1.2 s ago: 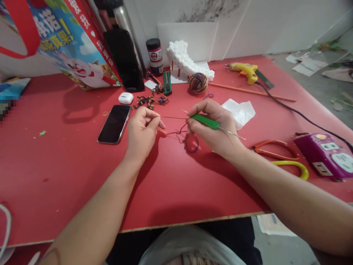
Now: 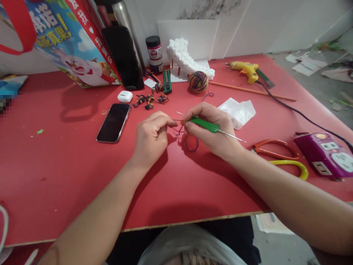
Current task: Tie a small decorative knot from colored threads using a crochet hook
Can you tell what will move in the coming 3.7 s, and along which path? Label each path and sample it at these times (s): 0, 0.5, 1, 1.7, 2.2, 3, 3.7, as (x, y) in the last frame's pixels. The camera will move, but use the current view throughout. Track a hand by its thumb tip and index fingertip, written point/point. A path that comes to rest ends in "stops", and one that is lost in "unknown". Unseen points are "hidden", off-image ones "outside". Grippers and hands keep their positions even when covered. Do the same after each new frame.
green-handled crochet hook: (207, 125) (200, 129) (198, 125) (193, 130) (198, 130) stops
multicolored thread strand: (180, 130) (179, 129) (179, 127) (175, 128) (174, 126) (170, 124) (170, 126)
left hand: (167, 123)/(178, 130) (181, 121)/(180, 119) (180, 124)/(176, 120) (183, 118)/(176, 120) (177, 122)/(173, 118) (174, 119)/(169, 110) (177, 120)/(170, 110)
right hand: (185, 125)/(186, 123) (180, 127)/(181, 123) (181, 122)/(185, 114) (179, 127)/(179, 122) (180, 123)/(179, 120) (181, 120)/(180, 118) (181, 121)/(181, 121)

